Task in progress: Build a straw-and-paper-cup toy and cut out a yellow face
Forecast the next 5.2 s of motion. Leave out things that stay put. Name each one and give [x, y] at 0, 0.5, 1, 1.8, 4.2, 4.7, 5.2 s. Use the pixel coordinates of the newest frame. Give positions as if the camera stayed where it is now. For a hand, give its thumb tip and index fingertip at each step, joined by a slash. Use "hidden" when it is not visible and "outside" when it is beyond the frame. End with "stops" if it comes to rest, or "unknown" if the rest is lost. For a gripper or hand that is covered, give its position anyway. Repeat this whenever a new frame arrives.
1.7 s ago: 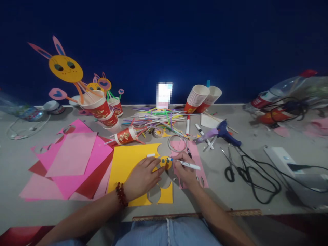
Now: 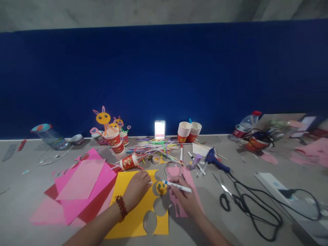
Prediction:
white marker with blue tip: [179, 187] [177, 187] [179, 185] [159, 167] [150, 166] hidden hidden
white marker cap: [150, 182] [157, 186] [160, 189] hidden hidden hidden hidden
red paper cup with pink straws: [129, 162] [129, 162] [129, 162] [129, 162] [129, 162] [128, 161] [142, 169]
white charging cable: [52, 159] [52, 159] [52, 159] [52, 159] hidden hidden [51, 151]
left hand: [150, 182]/[150, 184] [158, 186]/[158, 187] [161, 188]/[162, 190] [148, 168]/[148, 171] unknown
right hand: [172, 184]/[169, 184] [170, 184]/[169, 187] [173, 182]/[172, 186] [172, 173]/[170, 168] [156, 161]/[154, 161] [136, 161]/[137, 163] [148, 163]/[152, 169]

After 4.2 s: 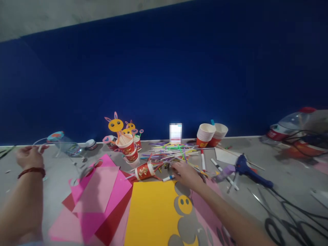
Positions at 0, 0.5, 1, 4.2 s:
red paper cup with pink straws: [145, 171] [143, 170] [161, 183] [174, 205]
right hand: [176, 172]/[173, 172] [153, 172]/[154, 174] [169, 177]/[174, 184] unknown

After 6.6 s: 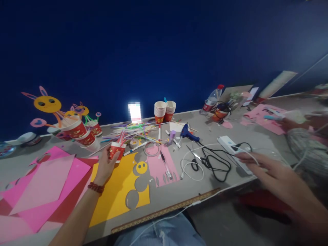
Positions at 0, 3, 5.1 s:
white charging cable: [246, 156] [178, 177] [175, 201]
smartphone with lit screen: [135, 113] [143, 147] [159, 164]
left hand: [118, 151]/[112, 145] [135, 139]/[138, 139] [149, 158]/[168, 157]
right hand: [245, 160]/[238, 157] [179, 178]/[175, 173] [168, 189]/[167, 178]

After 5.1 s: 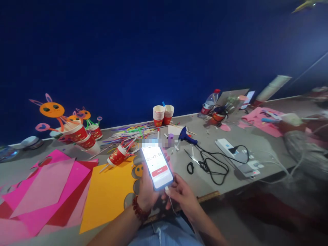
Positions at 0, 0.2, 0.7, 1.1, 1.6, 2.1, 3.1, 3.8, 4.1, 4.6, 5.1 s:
white charging cable: [171, 202] [192, 214] [206, 206] [214, 200] [224, 194] [224, 196] [219, 188] stops
smartphone with lit screen: [157, 167] [182, 174] [194, 172] [203, 172] [213, 170] [215, 169] [212, 169] [212, 169] [212, 169] [211, 162] [209, 171]
blue hot glue gun: [187, 137] [187, 137] [187, 137] [187, 137] [187, 137] [187, 137] [186, 133] [182, 126] stops
left hand: [148, 160]/[167, 160] [161, 172]/[166, 168] [115, 165]/[117, 160] [112, 163]/[113, 157] [105, 164]/[106, 157] [104, 166]/[105, 159] [104, 163]/[105, 158] [104, 163]/[105, 158] [106, 163]/[108, 157] stops
right hand: [166, 191]/[165, 181] [188, 203]/[182, 187] unknown

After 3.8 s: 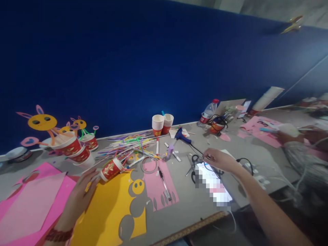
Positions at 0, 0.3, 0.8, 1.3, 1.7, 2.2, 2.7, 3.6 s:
smartphone with lit screen: [214, 183] [214, 183] [213, 176] [212, 186] [216, 181] [207, 174] [208, 176] [209, 181]
left hand: [97, 180]/[99, 173] [100, 179]/[102, 173] [100, 180]/[102, 174] [101, 180]/[104, 174] [103, 180]/[105, 173] [103, 180]/[104, 172] [112, 182]/[110, 168] [120, 177]/[114, 160]
right hand: [205, 159]/[204, 157] [220, 170]/[216, 169] [211, 159]/[213, 158] [215, 196]/[218, 176] [217, 188]/[225, 174] [206, 179]/[218, 167] unknown

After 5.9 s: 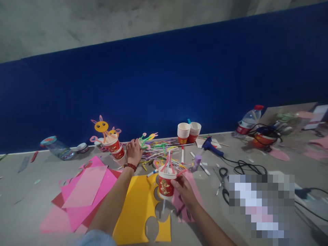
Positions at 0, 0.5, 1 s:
paper cup bunny toy with green straws: [136, 146] [92, 180] [96, 148]
left hand: [141, 148]/[140, 139] [76, 181]/[93, 167] [97, 145]/[97, 143]

